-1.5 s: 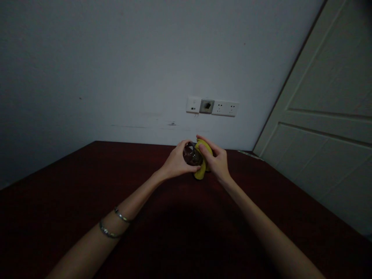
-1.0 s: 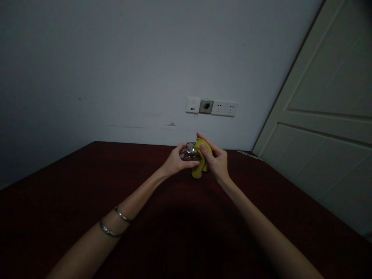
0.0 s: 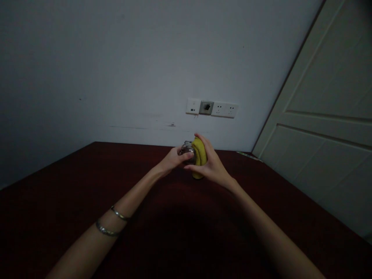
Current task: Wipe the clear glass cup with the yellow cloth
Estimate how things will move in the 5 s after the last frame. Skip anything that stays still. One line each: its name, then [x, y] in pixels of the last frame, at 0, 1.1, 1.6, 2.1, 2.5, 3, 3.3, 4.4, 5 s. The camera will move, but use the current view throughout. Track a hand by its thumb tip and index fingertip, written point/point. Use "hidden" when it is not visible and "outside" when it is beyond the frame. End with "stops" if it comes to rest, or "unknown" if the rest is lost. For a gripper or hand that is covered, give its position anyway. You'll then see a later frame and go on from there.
clear glass cup: [187, 151] [194, 156] [193, 154] [190, 155] [187, 153] [189, 156] [191, 157] [188, 153] [185, 151]
left hand: [193, 154]/[194, 152] [199, 173]/[197, 143] [198, 170]/[199, 143] [195, 169]/[196, 145] [194, 165]/[195, 146] [196, 170]/[197, 143] [197, 174]/[195, 146] [198, 166]/[195, 150] [195, 161]/[193, 147]
right hand: [186, 168]/[195, 133] [205, 142]/[197, 138] [202, 143]/[197, 137] [196, 148]/[193, 140] [190, 161]/[185, 150] [195, 156]/[191, 146] [203, 147]/[198, 140] [196, 153]/[192, 144] [190, 159]/[184, 150]

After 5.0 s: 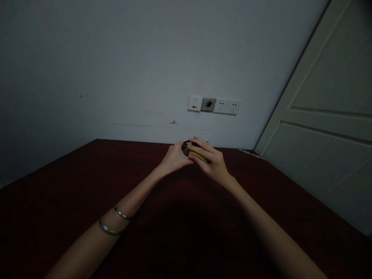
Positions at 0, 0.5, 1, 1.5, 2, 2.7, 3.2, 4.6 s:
clear glass cup: [187, 149] [188, 150] [194, 155] [196, 151] [196, 151] [190, 149] [191, 148] [191, 152]
yellow cloth: [198, 156] [201, 157] [205, 159] [208, 154] [206, 154] [201, 156] [203, 154] [204, 155]
left hand: [197, 159]/[195, 145] [197, 162]/[194, 146] [198, 170]/[197, 142] [202, 165]/[201, 150] [194, 162]/[198, 153] [197, 167]/[194, 136] [201, 163]/[195, 135] [204, 167]/[200, 143]
right hand: [192, 158]/[186, 148] [194, 153]/[190, 145] [201, 145]/[199, 138] [200, 161]/[200, 134] [191, 161]/[203, 132] [204, 146]/[200, 133] [200, 147]/[199, 135] [199, 152]/[194, 142]

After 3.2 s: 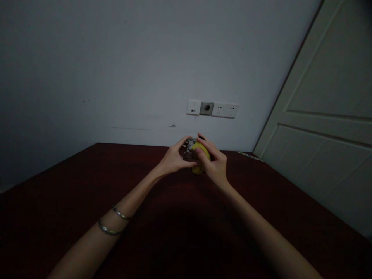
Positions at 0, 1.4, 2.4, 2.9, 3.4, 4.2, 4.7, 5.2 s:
clear glass cup: [189, 150] [189, 155] [188, 148] [185, 151] [186, 148] [197, 138] [202, 141] [187, 147]
yellow cloth: [201, 156] [202, 156] [201, 157] [193, 160] [191, 156] [214, 147] [217, 146] [204, 148]
left hand: [199, 165]/[193, 138] [202, 169]/[199, 145] [200, 157]/[197, 146] [195, 165]/[194, 144] [194, 162]/[192, 140] [212, 149]/[206, 140] [201, 165]/[198, 122] [196, 165]/[196, 134]
right hand: [198, 150]/[196, 138] [197, 154]/[192, 144] [198, 151]/[196, 140] [189, 163]/[183, 154] [190, 159]/[184, 151] [191, 167]/[214, 117] [203, 147]/[213, 117] [197, 156]/[195, 135]

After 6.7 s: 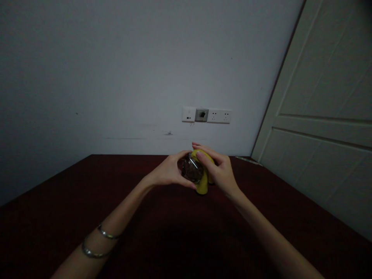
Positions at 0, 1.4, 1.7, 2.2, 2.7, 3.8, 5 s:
left hand: [197, 190]/[199, 154] [198, 180]/[198, 157] [198, 180]/[199, 156] [199, 180]/[198, 161] [193, 169]/[195, 171] [198, 186]/[197, 151] [199, 184]/[192, 155]
right hand: [197, 155]/[192, 148] [200, 159]/[195, 149] [201, 159]/[196, 150] [203, 155]/[197, 145] [187, 179]/[195, 147] [203, 150]/[195, 148] [194, 156]/[191, 153]

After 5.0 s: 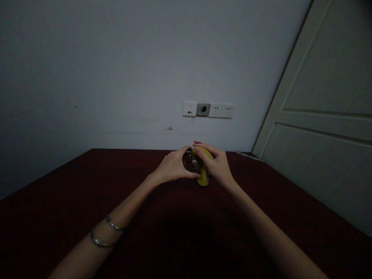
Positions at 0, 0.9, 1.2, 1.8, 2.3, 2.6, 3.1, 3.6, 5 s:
clear glass cup: [192, 161] [193, 158] [194, 158] [186, 154] [189, 157] [195, 160] [186, 153] [193, 158] [192, 156]
yellow cloth: [204, 164] [206, 163] [205, 162] [197, 158] [201, 161] [206, 164] [199, 159] [202, 161] [204, 161]
left hand: [200, 177]/[194, 148] [201, 177]/[201, 148] [202, 173]/[200, 150] [199, 168]/[196, 145] [200, 172]/[196, 147] [201, 177]/[197, 146] [199, 165]/[197, 155] [197, 176]/[200, 154] [199, 174]/[196, 145]
right hand: [196, 149]/[192, 146] [205, 148]/[199, 143] [201, 151]/[196, 145] [189, 162]/[184, 153] [195, 153]/[191, 146] [203, 145]/[197, 142] [191, 177]/[189, 146] [190, 169]/[195, 140] [200, 147]/[196, 140]

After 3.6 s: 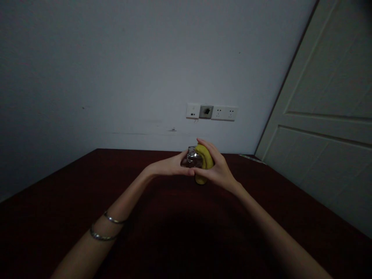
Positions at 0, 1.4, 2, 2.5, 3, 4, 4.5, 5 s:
clear glass cup: [195, 158] [194, 156] [195, 158] [196, 162] [194, 159] [192, 154] [188, 151] [190, 155]
yellow cloth: [204, 161] [205, 162] [205, 163] [205, 164] [205, 162] [202, 159] [197, 154] [200, 158]
left hand: [198, 176]/[202, 155] [201, 175]/[199, 146] [198, 175]/[199, 145] [196, 174]/[203, 147] [200, 175]/[199, 149] [199, 169]/[195, 150] [201, 167]/[195, 149] [199, 170]/[195, 149]
right hand: [192, 169]/[197, 140] [202, 147]/[198, 140] [202, 147]/[199, 141] [200, 149]/[196, 144] [199, 151]/[195, 145] [199, 154]/[196, 146] [192, 161]/[185, 154] [195, 157]/[190, 150]

